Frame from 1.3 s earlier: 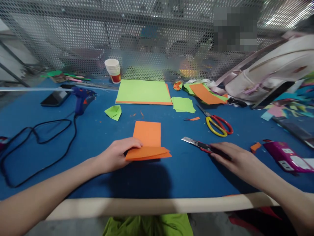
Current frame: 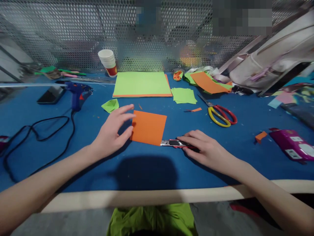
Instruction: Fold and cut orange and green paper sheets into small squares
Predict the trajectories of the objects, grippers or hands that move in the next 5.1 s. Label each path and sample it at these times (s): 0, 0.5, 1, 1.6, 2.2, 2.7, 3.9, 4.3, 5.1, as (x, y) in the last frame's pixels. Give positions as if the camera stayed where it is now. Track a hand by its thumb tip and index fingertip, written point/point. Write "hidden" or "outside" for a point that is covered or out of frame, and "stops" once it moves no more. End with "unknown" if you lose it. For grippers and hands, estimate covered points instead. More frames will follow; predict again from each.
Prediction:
red and black utility knife: (181, 144) (179, 144) (180, 144) (179, 146) (179, 148) (179, 149) (177, 152) (176, 152) (178, 146)
left hand: (133, 128)/(138, 120) (152, 136)/(161, 133) (151, 137)/(159, 132) unknown
right hand: (185, 146)/(176, 139) (186, 148)/(177, 140) (188, 149)/(178, 141) (188, 151)/(179, 143) (187, 154)/(178, 145) (186, 155)/(178, 145) (184, 158)/(175, 147) (182, 158)/(173, 148) (185, 149)/(175, 142)

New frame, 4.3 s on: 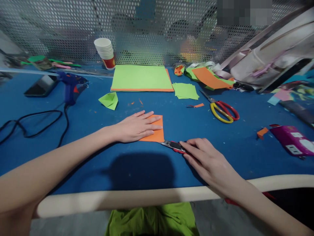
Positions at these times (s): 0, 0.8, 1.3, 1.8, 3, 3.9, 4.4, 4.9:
red and black utility knife: (181, 148) (183, 142) (180, 141) (180, 143) (177, 144) (179, 142) (186, 150) (200, 149)
folded orange paper: (152, 129) (151, 129) (147, 132) (147, 133) (147, 132) (147, 133) (151, 132) (152, 135)
right hand: (187, 155)/(177, 144) (189, 146)/(179, 138) (188, 146)/(177, 139) (188, 148)/(176, 141) (185, 148)/(173, 141) (186, 145)/(175, 139) (193, 156)/(184, 147) (209, 157)/(200, 147)

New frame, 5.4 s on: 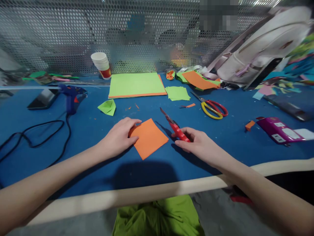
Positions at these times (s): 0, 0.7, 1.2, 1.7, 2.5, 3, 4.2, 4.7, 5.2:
red and black utility knife: (178, 130) (166, 109) (179, 121) (176, 125) (162, 122) (164, 122) (179, 125) (181, 126) (181, 132)
folded orange paper: (148, 138) (146, 127) (151, 138) (153, 145) (153, 145) (153, 143) (140, 126) (141, 125) (143, 127)
left hand: (137, 136)/(141, 124) (137, 118)/(137, 108) (137, 140)/(142, 138) (145, 161)/(147, 154) (145, 164)/(148, 154) (145, 160)/(150, 151) (135, 131)/(130, 115) (135, 133)/(133, 121) (135, 133)/(134, 123)
right hand: (175, 141)/(173, 137) (159, 125)/(165, 119) (172, 137)/(171, 131) (175, 131)/(173, 125) (163, 127)/(165, 124) (165, 127)/(166, 124) (185, 129)/(179, 125) (187, 129)/(180, 123) (184, 133)/(175, 127)

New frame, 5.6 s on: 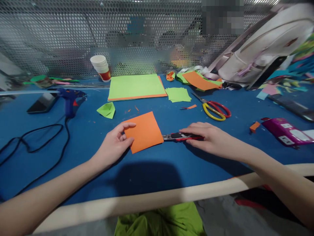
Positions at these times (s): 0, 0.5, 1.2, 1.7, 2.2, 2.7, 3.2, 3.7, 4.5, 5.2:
red and black utility knife: (184, 137) (186, 143) (188, 151) (188, 157) (189, 160) (186, 162) (185, 170) (184, 171) (184, 148) (184, 150)
folded orange paper: (144, 132) (145, 135) (151, 141) (150, 143) (149, 143) (149, 149) (149, 149) (149, 149) (153, 141) (154, 140)
left hand: (135, 138)/(135, 127) (135, 140)/(136, 128) (140, 147)/(151, 142) (150, 148)/(160, 145) (149, 148)/(157, 142) (151, 151)/(156, 144) (148, 154)/(157, 146) (148, 153)/(158, 148) (155, 144)/(163, 135) (156, 144)/(163, 137)
right hand: (187, 139)/(177, 133) (192, 146)/(180, 140) (195, 153)/(182, 148) (195, 160)/(183, 152) (199, 167)/(186, 157) (195, 165)/(182, 157) (196, 180)/(187, 167) (194, 181)/(185, 168) (191, 152)/(180, 145) (192, 155)/(180, 147)

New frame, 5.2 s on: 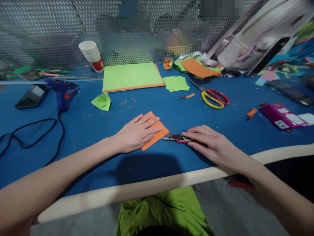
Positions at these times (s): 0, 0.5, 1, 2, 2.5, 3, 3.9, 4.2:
red and black utility knife: (183, 138) (181, 138) (180, 139) (176, 142) (175, 143) (173, 145) (168, 147) (167, 148)
right hand: (190, 142)/(179, 135) (189, 142)/(178, 136) (189, 144)/(177, 137) (187, 147)/(175, 140) (186, 148)/(175, 141) (184, 150)/(173, 142) (180, 151)/(168, 144) (180, 153)/(168, 145)

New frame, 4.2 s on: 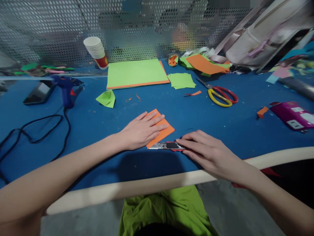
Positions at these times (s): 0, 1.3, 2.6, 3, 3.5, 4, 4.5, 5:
red and black utility knife: (174, 146) (214, 118) (214, 118) (214, 118) (194, 113) (192, 114) (174, 107) (171, 102)
folded orange paper: hidden (147, 126) (131, 96) (147, 120) (145, 132) (148, 132) (153, 135) (152, 124)
orange paper square: hidden hidden (150, 111) (150, 101) stops
right hand: (186, 151)/(173, 143) (164, 124)/(159, 126) (159, 108)/(150, 103) (159, 118)/(160, 117) (195, 117)/(192, 112) (199, 119)/(195, 115) (169, 121)/(168, 116) (173, 112)/(170, 107)

